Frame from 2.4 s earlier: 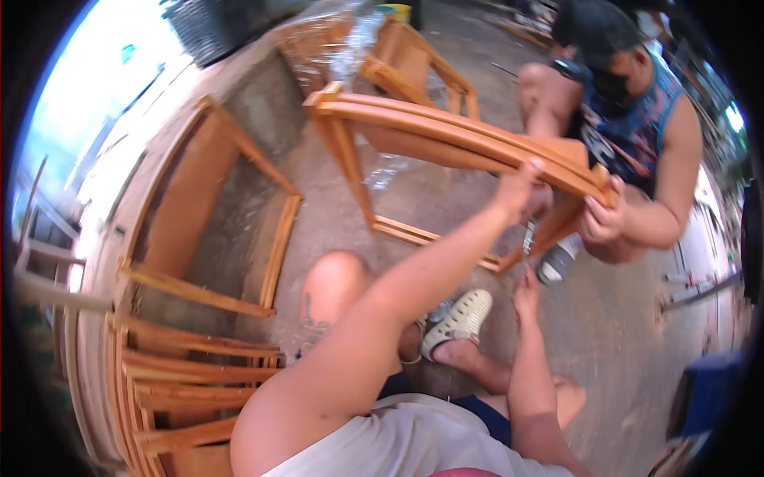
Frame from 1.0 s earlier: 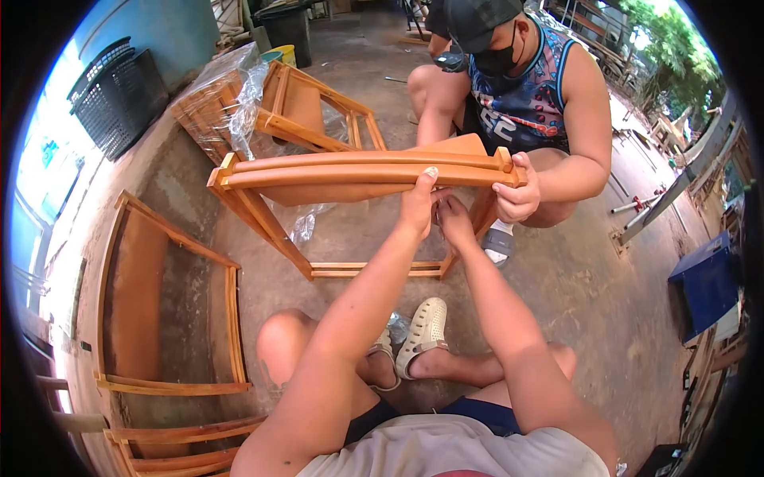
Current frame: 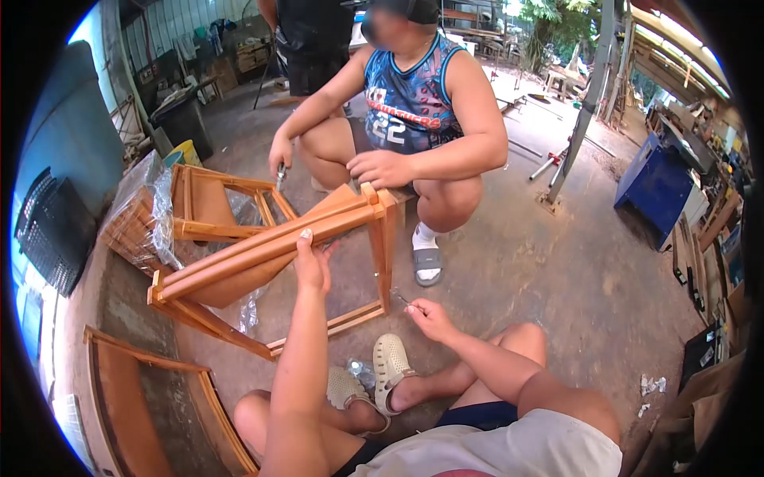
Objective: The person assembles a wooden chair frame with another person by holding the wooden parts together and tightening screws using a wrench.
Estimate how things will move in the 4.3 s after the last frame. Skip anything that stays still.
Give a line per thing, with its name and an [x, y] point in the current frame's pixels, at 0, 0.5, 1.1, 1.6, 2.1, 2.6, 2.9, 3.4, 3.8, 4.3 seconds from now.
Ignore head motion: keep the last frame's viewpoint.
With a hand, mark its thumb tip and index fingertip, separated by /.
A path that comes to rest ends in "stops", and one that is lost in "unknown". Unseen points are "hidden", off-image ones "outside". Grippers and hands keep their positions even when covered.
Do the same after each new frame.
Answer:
wooden folding chair frame with tan padding: [275, 256] [271, 264] [270, 257] [282, 257] [289, 255] [300, 245] [297, 247] [280, 240] [284, 241] [302, 253]
small silver wrench: [403, 301] [547, 263] [410, 325] [403, 315] [438, 336] [423, 316] [464, 294] [539, 338] [572, 358] hidden
left hand: [303, 231]/[314, 220] [303, 231]/[314, 222] [309, 220]/[312, 219] [307, 222]/[311, 218] [304, 219]/[311, 213] [303, 219]/[311, 212] [305, 220]/[314, 212] [299, 211]/[309, 205] [295, 204]/[303, 197] [327, 212]/[333, 205]
right hand: [409, 309]/[407, 312] [507, 264]/[496, 268] [414, 330]/[421, 336] [412, 322]/[411, 328] [470, 350]/[471, 345] [430, 324]/[429, 323] [471, 307]/[466, 303] [605, 367]/[603, 366] [581, 363]/[579, 362] [593, 400]/[593, 399]

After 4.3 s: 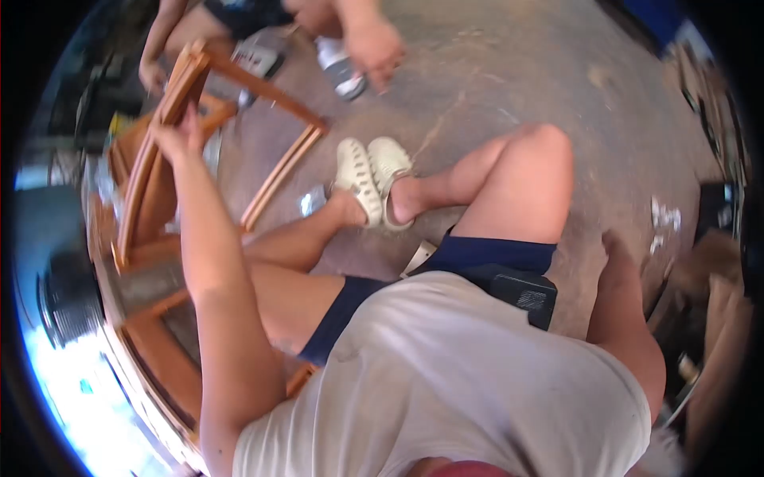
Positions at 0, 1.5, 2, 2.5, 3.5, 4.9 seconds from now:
wooden folding chair frame with tan padding: [161, 155] [462, 66] [484, 43] [367, 21] [181, 102] [166, 146]
small silver wrench: hidden [649, 254] [646, 242] [642, 230] [597, 126] [359, 106]
white paper scrap: [655, 244] [655, 244] [655, 244] [655, 244] [592, 127] [282, 83]
left hand: [157, 112]/[168, 98] [527, 147]/[527, 149] [535, 139]/[539, 146] [508, 159]/[504, 159] [190, 47]/[214, 40] [175, 67]/[186, 66]
right hand: [593, 216]/[594, 215] [644, 252]/[644, 254] [641, 241]/[643, 240] [636, 230]/[634, 237] [594, 138]/[595, 145] [378, 108]/[378, 112]

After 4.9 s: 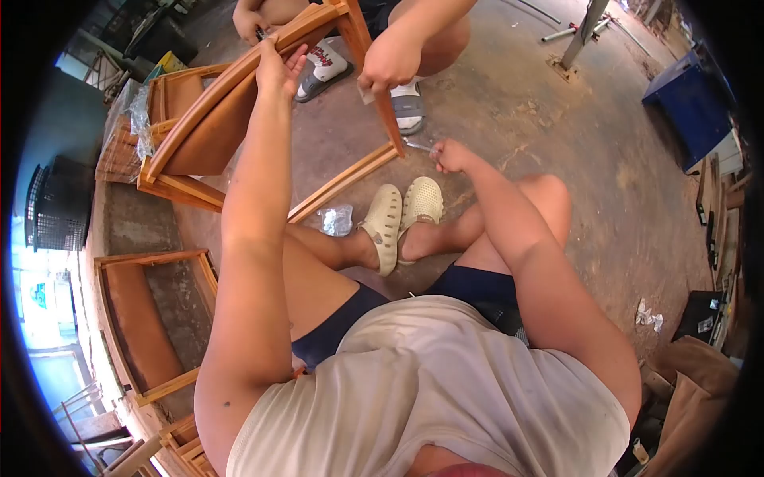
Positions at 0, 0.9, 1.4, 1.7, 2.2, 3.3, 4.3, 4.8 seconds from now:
wooden folding chair frame with tan padding: [233, 107] [238, 99] [244, 91] [237, 95] stops
small silver wrench: [419, 147] [402, 145] [397, 142] [399, 141] [397, 150] [403, 153] stops
left hand: [278, 34]/[284, 38] [286, 36]/[294, 40] [285, 35]/[293, 37] [286, 36]/[293, 38] [284, 35]/[296, 39] [285, 36]/[303, 40] [286, 35]/[298, 37] [286, 35]/[296, 37]
right hand: [435, 156]/[433, 159] [412, 160]/[414, 163] [405, 154]/[404, 156] [405, 153]/[404, 155] [406, 164]/[405, 166] [410, 170]/[408, 172] [413, 162]/[412, 163] [413, 163]/[411, 163]

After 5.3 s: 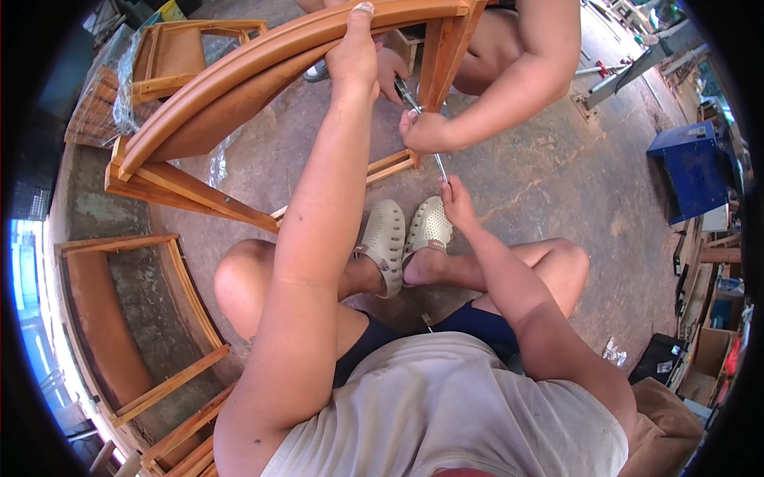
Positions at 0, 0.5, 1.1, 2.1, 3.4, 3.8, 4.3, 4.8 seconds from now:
small silver wrench: [442, 168] [442, 160] [428, 134] [426, 130] hidden hidden hidden hidden
left hand: [362, 5]/[362, 10] [364, 10]/[363, 13] [367, 12]/[366, 13] [370, 10]/[370, 13] [381, 16]/[381, 17] [382, 16]/[382, 19] [380, 101]/[379, 93] [415, 98]/[418, 106]
right hand: [444, 184]/[442, 182] [442, 159]/[443, 150] [441, 156]/[440, 147] [443, 152]/[442, 143] [390, 64]/[397, 58] [381, 64]/[383, 67] stops

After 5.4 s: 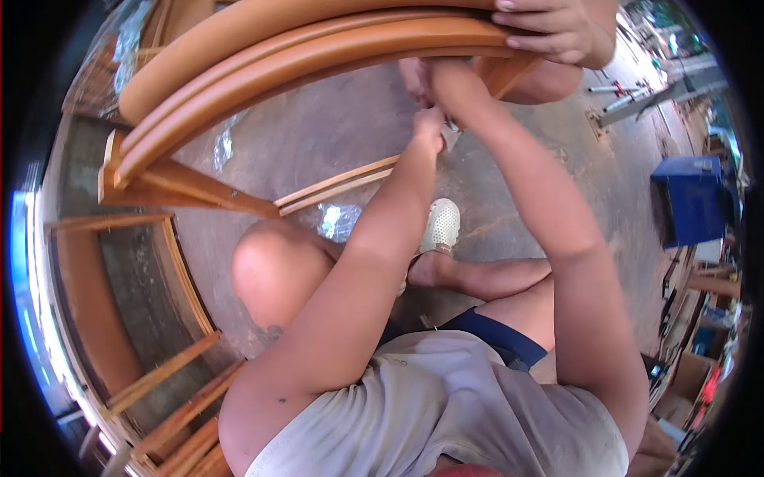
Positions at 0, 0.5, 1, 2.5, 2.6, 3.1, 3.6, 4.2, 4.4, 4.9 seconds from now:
small silver wrench: hidden [455, 103] hidden [475, 156] [472, 155] [456, 152] [460, 147] hidden hidden hidden
white paper scrap: [450, 136] [453, 142] [453, 142] [445, 134] [444, 134] [449, 140] [449, 141] [440, 123] hidden hidden
left hand: [448, 96]/[448, 100] [435, 69]/[424, 67] outside [449, 133]/[452, 134] [448, 134]/[452, 134] [451, 137]/[456, 137] [453, 138]/[458, 140] [455, 134]/[458, 134] [458, 142]/[450, 134] [460, 140]/[461, 137]
right hand: [423, 74]/[429, 73] [465, 222]/[461, 219] [464, 223]/[461, 216] [483, 157]/[483, 146] [480, 155]/[481, 144] [463, 159]/[464, 148] [471, 155]/[471, 142] [459, 113]/[461, 112] [460, 110]/[466, 106] [429, 53]/[437, 53]

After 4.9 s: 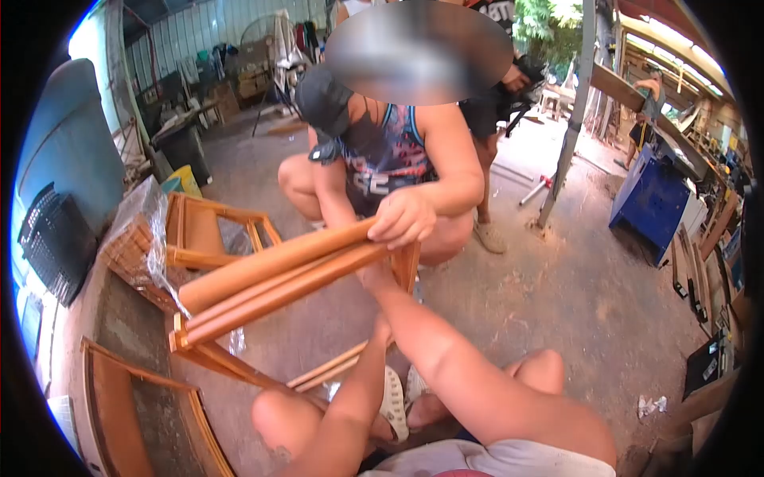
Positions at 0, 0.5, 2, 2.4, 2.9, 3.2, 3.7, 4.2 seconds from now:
right hand: [361, 256]/[369, 252] [365, 253]/[368, 252] [427, 319]/[424, 313] [421, 333]/[419, 322] [419, 334]/[416, 327] [417, 334]/[415, 326] [419, 331]/[418, 319] [419, 325]/[418, 311]

